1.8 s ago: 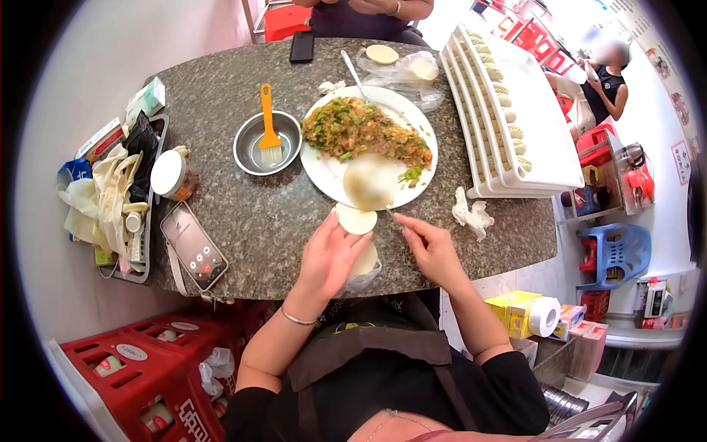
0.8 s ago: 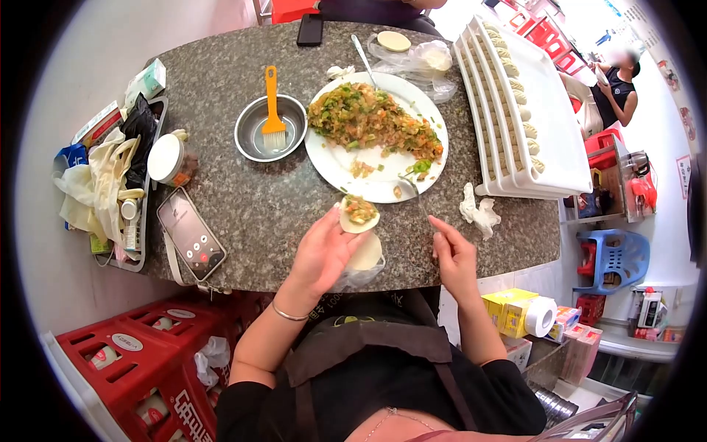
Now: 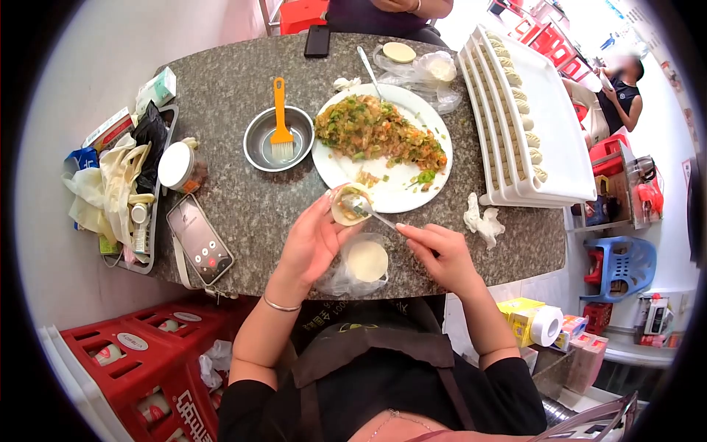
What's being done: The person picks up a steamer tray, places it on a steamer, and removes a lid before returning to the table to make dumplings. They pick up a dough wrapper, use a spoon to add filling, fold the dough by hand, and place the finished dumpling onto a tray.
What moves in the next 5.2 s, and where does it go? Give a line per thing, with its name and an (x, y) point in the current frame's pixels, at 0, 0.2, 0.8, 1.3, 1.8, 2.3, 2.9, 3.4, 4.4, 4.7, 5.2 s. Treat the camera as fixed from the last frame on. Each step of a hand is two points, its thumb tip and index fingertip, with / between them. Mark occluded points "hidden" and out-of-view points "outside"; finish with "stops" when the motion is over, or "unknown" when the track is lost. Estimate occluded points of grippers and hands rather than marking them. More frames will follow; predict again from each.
metal spoon: (378, 217) (384, 204) (407, 179) stops
round dough wrapper (dumpling): (351, 204) (356, 195) (374, 159) (376, 155) (382, 164) (387, 169) (392, 171) stops
left hand: (326, 195)/(349, 187) (335, 184)/(358, 176) (372, 168)/(373, 141) (368, 171)/(368, 153) (380, 173)/(383, 160) (379, 173)/(380, 160) (382, 176)/(383, 164) (380, 174)/(378, 159) (377, 173)/(377, 156) (381, 175)/(381, 162) (383, 176)/(380, 160)
right hand: (415, 242)/(403, 224) (420, 236)/(411, 218) (403, 173)/(401, 161) (389, 150)/(386, 147) (394, 167)/(396, 162) (399, 164)/(401, 163) stops

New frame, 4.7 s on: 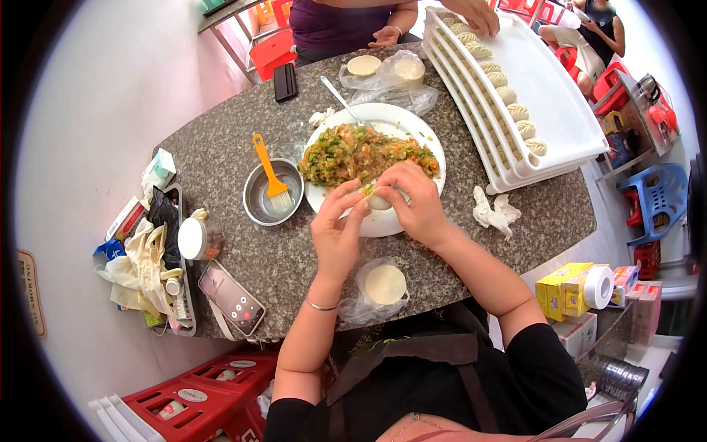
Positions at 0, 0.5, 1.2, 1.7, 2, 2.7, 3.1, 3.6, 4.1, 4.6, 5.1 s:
round dough wrapper (dumpling): (376, 197) (376, 201) (380, 202) (376, 207) (382, 204) (379, 206) (372, 207) (372, 210) (374, 208) (495, 144) (571, 148)
left hand: (366, 206)/(363, 193) (368, 206)/(362, 191) (367, 206)/(366, 195) (365, 205)/(361, 195) (368, 206)/(367, 198) (369, 208)/(365, 196) (361, 205)/(362, 199) (362, 206)/(363, 197) (352, 204)/(373, 192) (371, 215)/(382, 193) (367, 209)/(374, 191)
right hand: (380, 191)/(384, 189) (379, 195)/(382, 189) (380, 193)/(384, 189) (375, 200)/(379, 195) (380, 193)/(383, 190) (375, 198)/(379, 194) (374, 194)/(377, 194) (373, 199)/(378, 194) (385, 191)/(379, 186) (491, 161)/(489, 121) (567, 137)/(565, 139)

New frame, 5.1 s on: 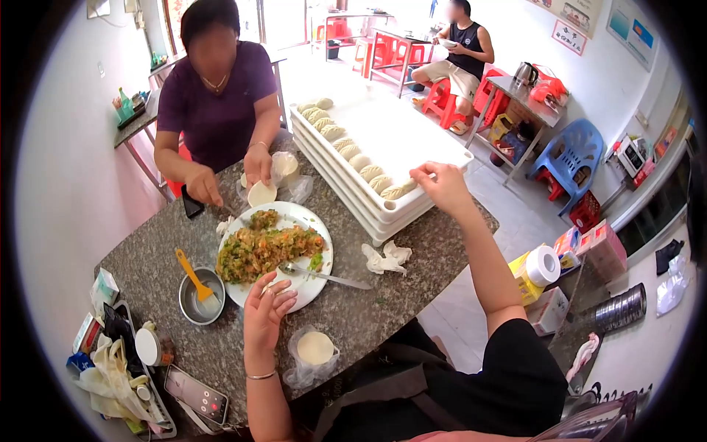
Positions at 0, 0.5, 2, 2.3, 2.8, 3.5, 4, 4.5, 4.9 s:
metal spoon: (323, 276) (323, 276) (323, 276) (323, 276) (323, 276) (323, 276) (323, 276) (316, 269) (239, 245)
round dough wrapper (dumpling): (426, 179) (408, 184) stops
round dough wrapper (dumpling): (315, 348) hidden (261, 347) (255, 349) (257, 350) (276, 335) (274, 332) (273, 337) (283, 337)
clear plastic bag: (309, 365) hidden (302, 340) (396, 286) (433, 297) hidden hidden hidden hidden
left hand: (270, 289)/(273, 274) (287, 318)/(284, 301) (254, 351)/(252, 344) (245, 355)/(246, 344) (248, 356)/(248, 345) (264, 336)/(265, 328) (261, 342)/(251, 328) (255, 341)/(263, 331) (265, 342)/(273, 331)
right hand: (416, 173)/(418, 174) (577, 203)/(509, 108) (318, 335)/(314, 330) (415, 294)/(413, 287) (438, 297)/(435, 296) (434, 320)/(428, 319) (280, 335)/(272, 323) (327, 292)/(321, 279) (253, 253)/(241, 246)

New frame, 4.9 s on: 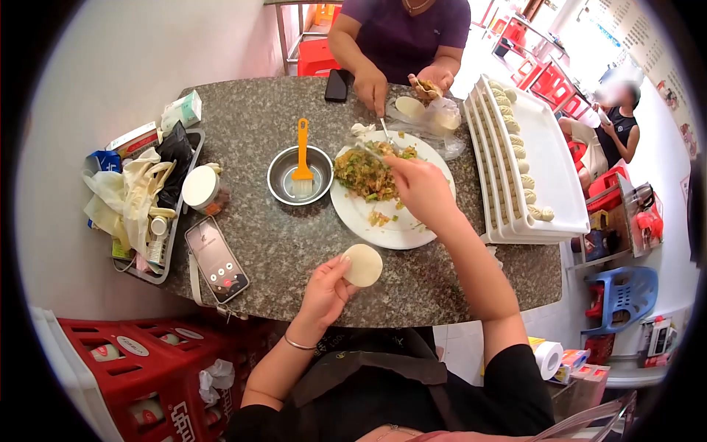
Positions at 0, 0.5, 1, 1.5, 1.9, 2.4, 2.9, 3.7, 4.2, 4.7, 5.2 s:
metal spoon: (377, 156) (411, 202) (413, 217) (401, 244) (407, 250) (403, 253) (396, 263) (428, 229) hidden hidden hidden
round dough wrapper (dumpling): (361, 265) (343, 265) (347, 257) (373, 251) (373, 249) (378, 252) (372, 256) (403, 201) (396, 197) (402, 205) (404, 207)
left hand: (345, 260)/(358, 254) (328, 260)/(340, 252) (328, 254)/(343, 247) (353, 249)/(371, 241) (353, 245)/(370, 238) (357, 246)/(374, 241) (350, 250)/(369, 244) (404, 208)/(399, 184) (391, 205)/(390, 194) (395, 214)/(396, 203) (396, 214)/(397, 206)
right hand: (402, 173)/(394, 159) (440, 224)/(430, 210) (440, 236)/(431, 223) (429, 268)/(420, 253) (431, 278)/(422, 263) (429, 278)/(421, 263) (426, 286)/(417, 271) (422, 212)/(422, 199) (405, 198)/(403, 195) (409, 202)/(408, 201) (412, 204)/(413, 203)

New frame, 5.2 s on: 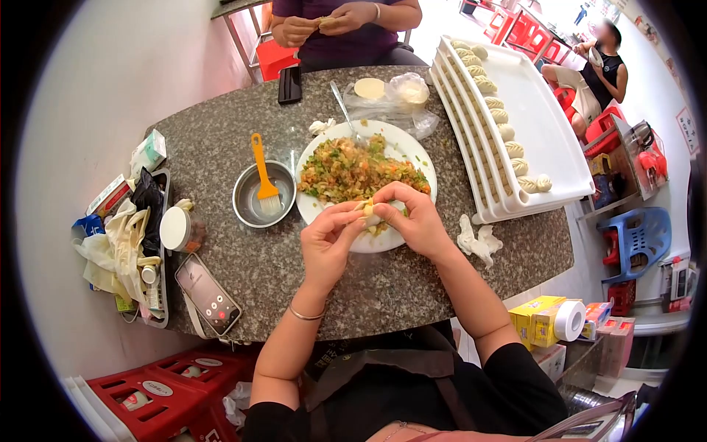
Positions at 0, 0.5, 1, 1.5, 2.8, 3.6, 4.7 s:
round dough wrapper (dumpling): (369, 212) (371, 217) (363, 217) (370, 216) (378, 220) (379, 222) (374, 227)

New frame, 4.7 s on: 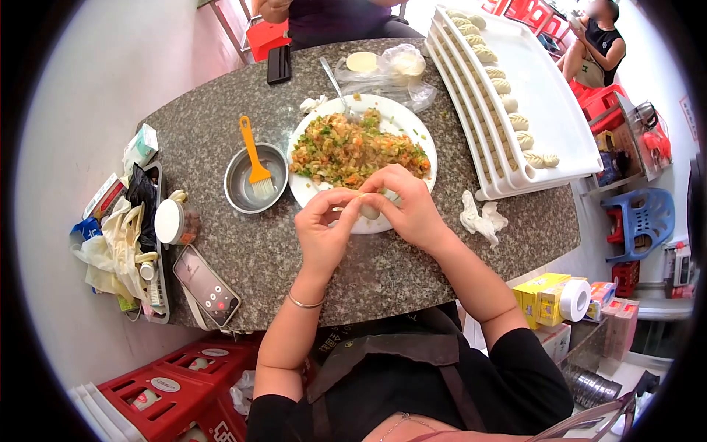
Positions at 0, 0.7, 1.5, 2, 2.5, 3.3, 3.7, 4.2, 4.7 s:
round dough wrapper (dumpling): (369, 207) (369, 206) (366, 206) (365, 205) (568, 122) hidden hidden hidden hidden
left hand: (358, 202)/(357, 194) (360, 203)/(357, 192) (354, 199)/(361, 189) (344, 195)/(362, 183) (368, 215)/(376, 190) (370, 221)/(376, 192) (378, 230)/(387, 202) (365, 221)/(379, 197) (358, 215)/(373, 198)
right hand: (370, 194)/(374, 191) (369, 196)/(373, 193) (371, 190)/(375, 187) (375, 193)/(373, 180) (555, 125)/(558, 103) (550, 140)/(547, 128) (401, 90)/(397, 75) (397, 45)/(397, 41) (413, 27)/(412, 26)

